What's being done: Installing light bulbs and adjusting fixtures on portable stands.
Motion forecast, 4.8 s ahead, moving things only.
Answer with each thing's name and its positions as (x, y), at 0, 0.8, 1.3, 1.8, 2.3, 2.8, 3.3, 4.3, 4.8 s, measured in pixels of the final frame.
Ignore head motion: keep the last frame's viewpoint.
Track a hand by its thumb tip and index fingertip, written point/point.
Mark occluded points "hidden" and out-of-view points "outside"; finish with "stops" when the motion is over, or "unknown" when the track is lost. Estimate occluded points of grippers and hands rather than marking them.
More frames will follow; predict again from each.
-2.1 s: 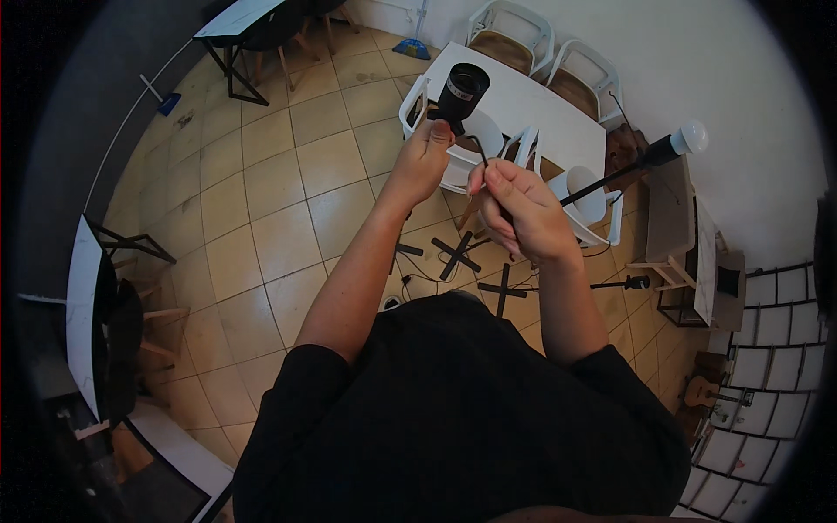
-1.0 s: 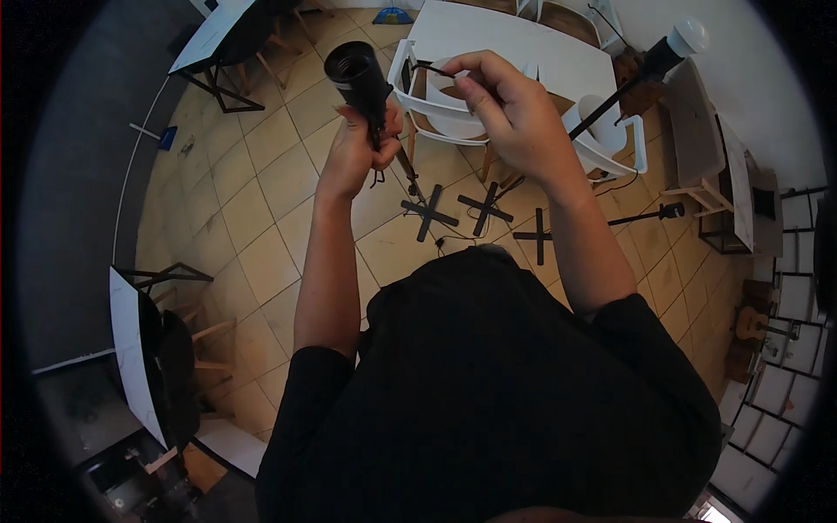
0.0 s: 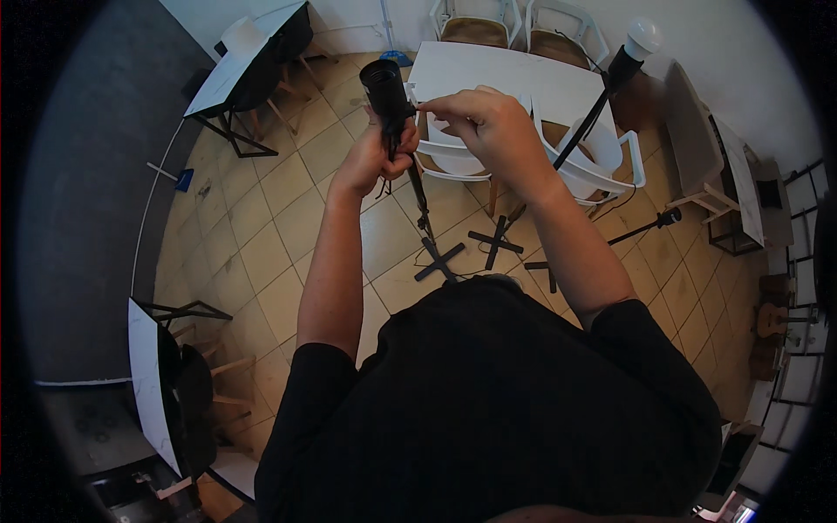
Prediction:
black lamp stand with empty socket: (392, 118) (387, 125) (393, 126) (402, 130) (409, 126) (403, 117) (400, 97) (396, 104) (395, 114)
thin black hooked rod: (424, 109) (415, 112) (421, 120) (432, 126) (444, 123) (451, 109) (449, 78) stops
thin black hooked rod: (388, 177) (383, 181) (384, 187) (388, 196) (396, 198) (396, 191) hidden hidden hidden
thin black hooked rod: (383, 180) (377, 186) (378, 191) (379, 202) (385, 205) (387, 200) hidden hidden hidden
left hand: (397, 118)/(398, 139) (388, 115)/(394, 144) (396, 125)/(398, 149) (380, 110)/(414, 156) (384, 113)/(427, 153) (382, 103)/(421, 141) (377, 97)/(420, 121) (370, 101)/(413, 123) (370, 109)/(414, 128)
right hand: (446, 114)/(431, 105) (437, 116)/(425, 111) (446, 125)/(429, 122) (459, 132)/(442, 129) (445, 118)/(454, 126) (455, 99)/(466, 85) (536, 149)/(535, 140) (428, 139)/(405, 87) (431, 156)/(413, 105)

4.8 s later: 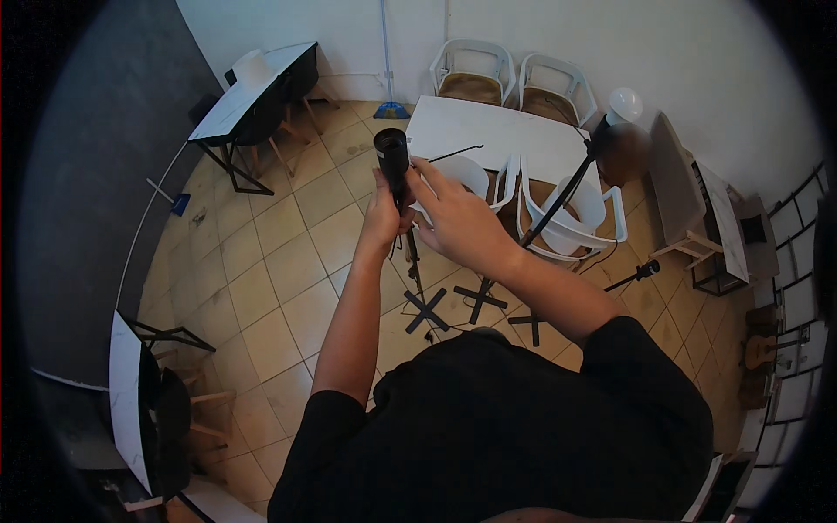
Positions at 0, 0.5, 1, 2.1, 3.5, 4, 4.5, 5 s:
thin black hooked rod: hidden (386, 230) (393, 240) (418, 300) (494, 309) (439, 285) (415, 264) (386, 262)
thin black hooked rod: hidden (382, 236) (389, 238) (411, 298) (432, 296) (369, 285) (343, 233) (346, 203)
left hand: (373, 169)/(412, 190) (373, 161)/(410, 175) (361, 191)/(390, 183) (400, 279)/(421, 271) (432, 326)/(433, 302) (371, 311)/(380, 305) (346, 251)/(353, 238) (370, 236)/(371, 216)
right hand: (426, 218)/(413, 171) (450, 257)/(447, 205) (459, 303)/(459, 258) (434, 325)/(428, 317) (501, 310)/(487, 294) (437, 299)/(434, 262) (410, 278)/(417, 253) (388, 280)/(390, 259)

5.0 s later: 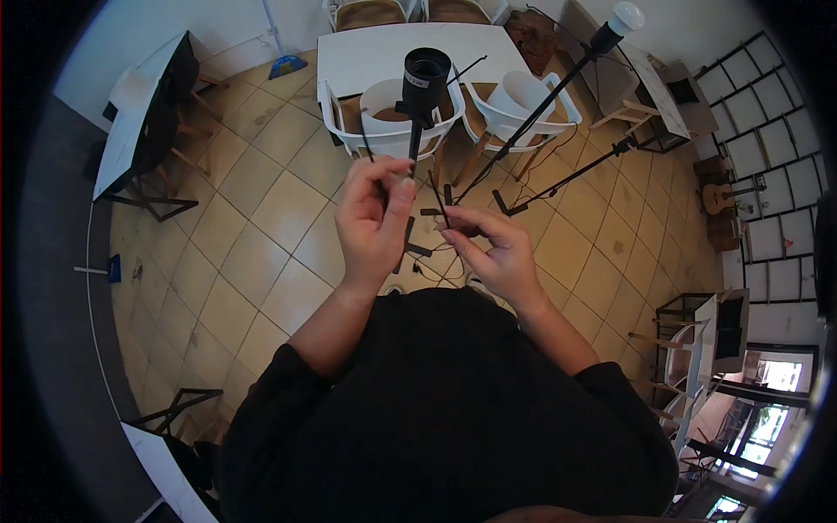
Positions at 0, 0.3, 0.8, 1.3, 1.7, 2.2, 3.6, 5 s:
black lamp stand with empty socket: (420, 109) (420, 106) (433, 109) (448, 107) (450, 104) (468, 115) (453, 121) (454, 139)
thin black hooked rod: (443, 213) (481, 169) (461, 151) (467, 139) (466, 137) (485, 150) (464, 149) (490, 218)
thin black hooked rod: (371, 160) (371, 96) (402, 89) (432, 84) (435, 76) (453, 88) (430, 87) (441, 109)
left hand: (423, 190)/(412, 165) (393, 115)/(399, 99) (415, 109)/(431, 95) (434, 108)/(444, 99) (436, 104)/(447, 96) (451, 115)/(460, 109) (439, 121)/(449, 114) (456, 152)/(454, 129)
right hand: (452, 233)/(448, 208) (485, 194)/(483, 164) (477, 187)/(468, 154) (486, 182)/(476, 156) (481, 179)/(475, 156) (498, 196)/(490, 163) (479, 207)/(469, 153) (482, 195)/(457, 195)

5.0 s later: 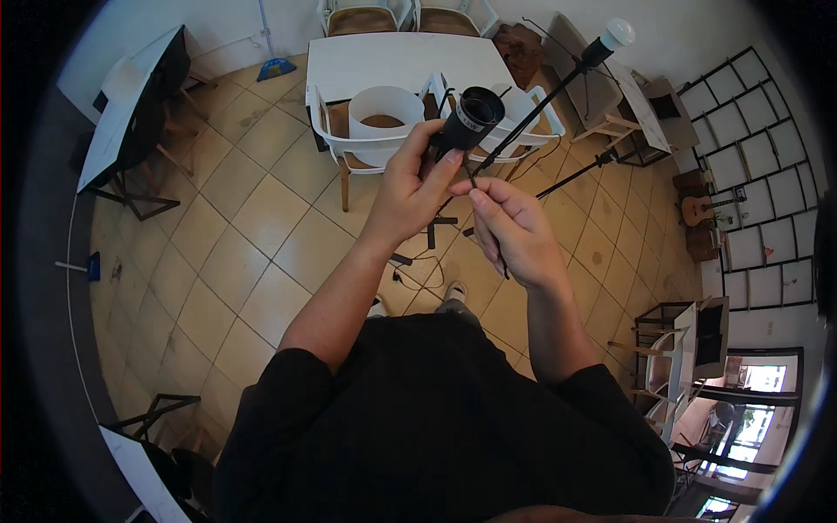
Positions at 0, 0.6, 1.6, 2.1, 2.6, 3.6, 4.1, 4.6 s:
black lamp stand with empty socket: (454, 139) (458, 144) (428, 108) (428, 108) (428, 108) (430, 106) (437, 110) (441, 113)
thin black hooked rod: (485, 216) (493, 215) (502, 207) (425, 208) (426, 242) hidden hidden hidden
thin black hooked rod: (441, 110) (439, 122) (334, 110) (406, 148) (436, 172) (448, 137) stops
left hand: (453, 152)/(451, 131) (440, 153)/(451, 141) (356, 132)/(371, 108) (407, 184)/(428, 193) (416, 202)/(426, 230) (403, 90)/(430, 109) (413, 98)/(445, 132) (415, 100)/(448, 131)
right hand: (479, 193)/(453, 194) (488, 193)/(457, 193) (504, 213)/(479, 205) (442, 215)/(436, 211) (430, 192)/(429, 173) (457, 152)/(454, 127) (459, 151)/(458, 148) (455, 165)/(452, 154)

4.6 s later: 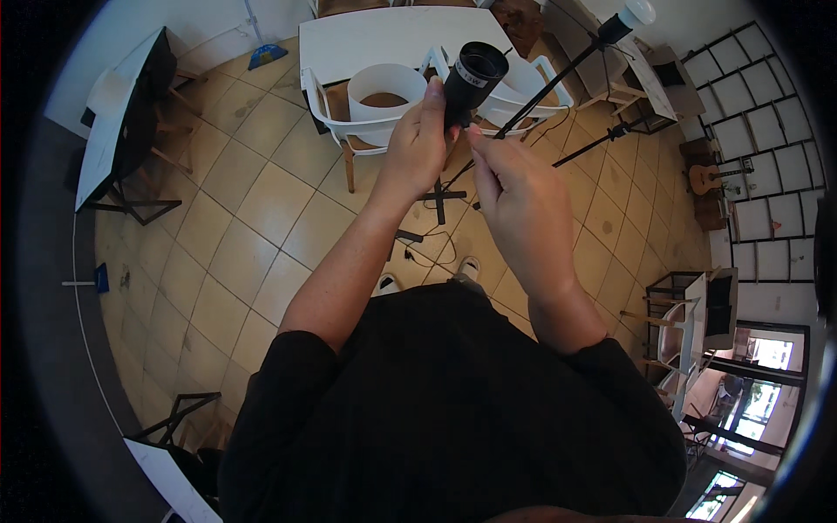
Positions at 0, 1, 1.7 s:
black lamp stand with empty socket: (460, 101) (493, 120) (475, 110)
thin black hooked rod: (471, 127) (502, 152) (486, 141)
left hand: (428, 86)/(464, 116) (464, 101)/(480, 145) (446, 93)/(459, 134)
right hand: (479, 159)/(476, 146) (507, 196)/(501, 163) (498, 179)/(491, 158)

